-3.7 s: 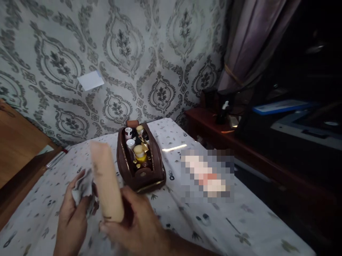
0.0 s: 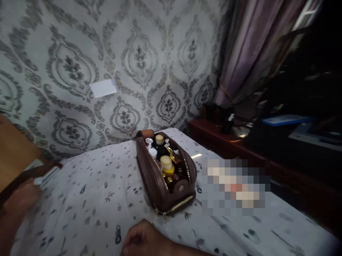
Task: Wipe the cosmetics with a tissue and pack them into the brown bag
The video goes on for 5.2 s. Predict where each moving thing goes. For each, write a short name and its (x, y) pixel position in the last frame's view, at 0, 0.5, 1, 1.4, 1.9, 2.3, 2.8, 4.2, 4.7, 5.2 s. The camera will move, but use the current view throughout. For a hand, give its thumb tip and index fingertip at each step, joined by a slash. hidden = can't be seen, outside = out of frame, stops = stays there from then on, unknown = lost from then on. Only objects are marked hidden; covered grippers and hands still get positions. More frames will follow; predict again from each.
white tissue: hidden hidden hidden (72, 222) (123, 252) (104, 249) outside outside outside outside
silver bottle with red band: (49, 176) (67, 192) (98, 222) (114, 227) outside (119, 252) (121, 254) outside outside (110, 239)
silver bottle cap: hidden hidden (121, 225) (139, 226) (136, 240) (133, 255) (132, 249) (70, 239) outside (68, 237)
right hand: outside (125, 247)/(123, 249) (124, 234)/(119, 234) (131, 227)/(136, 224) outside outside/(126, 250) outside/(135, 249) outside outside/(103, 249) (109, 255)/(112, 240)

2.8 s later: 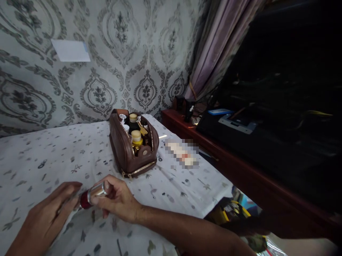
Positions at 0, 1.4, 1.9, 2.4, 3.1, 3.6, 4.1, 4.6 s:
white tissue: (75, 205) (17, 210) (20, 224) (13, 226) (11, 235) (27, 226) (22, 225) (11, 190)
silver bottle with red band: (88, 198) (58, 213) (63, 212) (77, 194) (70, 194) (69, 197) (71, 207) (69, 205)
silver bottle cap: (98, 191) (27, 194) (28, 208) (25, 194) (32, 193) stops
left hand: (76, 196)/(82, 188) outside/(39, 179) (21, 181)/(23, 206) (31, 195)/(44, 184) (27, 203)/(43, 180) (32, 193)/(46, 184) (34, 193)/(43, 190) outside
right hand: (88, 209)/(101, 193) (58, 212)/(64, 216) (69, 218)/(69, 202) (75, 205)/(79, 196) (73, 204)/(78, 195) (67, 206)/(76, 201) (67, 199)/(74, 211) (67, 198)/(71, 209)

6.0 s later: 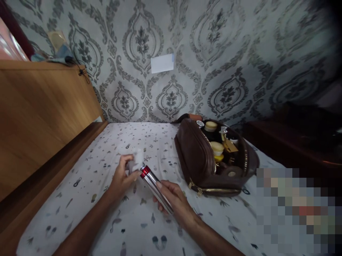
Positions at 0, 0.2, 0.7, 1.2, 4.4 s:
white tissue: (136, 160) (135, 169) (135, 171) (136, 162) hidden
silver bottle with red band: (156, 188) (154, 193) (151, 192) (148, 185) (151, 180)
left hand: (139, 169)/(136, 160) (140, 170)/(143, 166) (132, 162)/(133, 174) (125, 158)/(136, 164) unknown
right hand: (156, 181)/(153, 192) (152, 187)/(152, 197) (152, 189)/(152, 199) (152, 191)/(157, 201) (154, 199)/(155, 191)

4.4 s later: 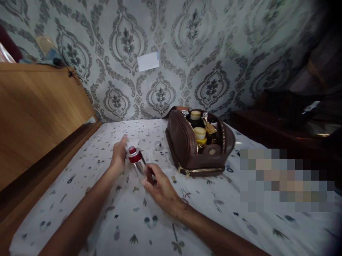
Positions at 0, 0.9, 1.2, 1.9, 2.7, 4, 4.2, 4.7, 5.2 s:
white tissue: hidden (122, 160) (119, 164) (118, 167) (116, 171) (123, 173) (126, 170) (134, 157) (128, 163)
silver bottle with red band: (140, 164) (147, 162) (145, 164) (143, 162) (144, 163) (140, 167) (143, 162) (145, 161) (135, 179)
silver bottle cap: hidden (125, 141) (122, 146) (123, 151) (125, 149) (121, 149) (130, 142) (135, 139) (121, 151)
right hand: (143, 180)/(144, 174) (150, 169)/(148, 161) (148, 171)/(146, 162) (148, 171)/(147, 158) (152, 161)/(148, 168) (147, 164)/(145, 174) (149, 162)/(147, 169) (145, 168)/(144, 165) (136, 184)/(136, 181)

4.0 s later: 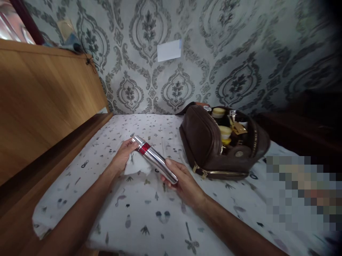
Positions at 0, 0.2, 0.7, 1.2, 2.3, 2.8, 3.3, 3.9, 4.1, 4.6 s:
white tissue: (137, 164) (139, 162) (150, 150) (144, 156) (144, 160) (143, 160) (145, 166) (150, 186) (145, 187) (144, 185)
silver bottle with red band: (157, 161) (160, 156) (161, 155) (151, 173) (152, 174) (153, 177) (144, 163) (160, 171) (157, 172) (153, 173)
silver bottle cap: (137, 141) (147, 134) (152, 132) (138, 142) hidden hidden (147, 138) (172, 156) (171, 162) (169, 163)
left hand: (141, 141)/(143, 142) (135, 135)/(142, 140) (146, 144)/(142, 142) (149, 143)/(147, 147) (141, 139)/(145, 138) (141, 140)/(145, 140) (153, 156)/(154, 155) (163, 180)/(164, 178) (160, 182)/(160, 183) (160, 181)/(164, 169)
right hand: (165, 159)/(161, 169) (168, 157)/(162, 163) (162, 162)/(158, 160) (151, 177)/(150, 174) (151, 178)/(148, 176) (149, 182)/(151, 180) (160, 166)/(157, 167) (168, 158)/(167, 160) (171, 156)/(166, 155) (162, 171)/(163, 158)

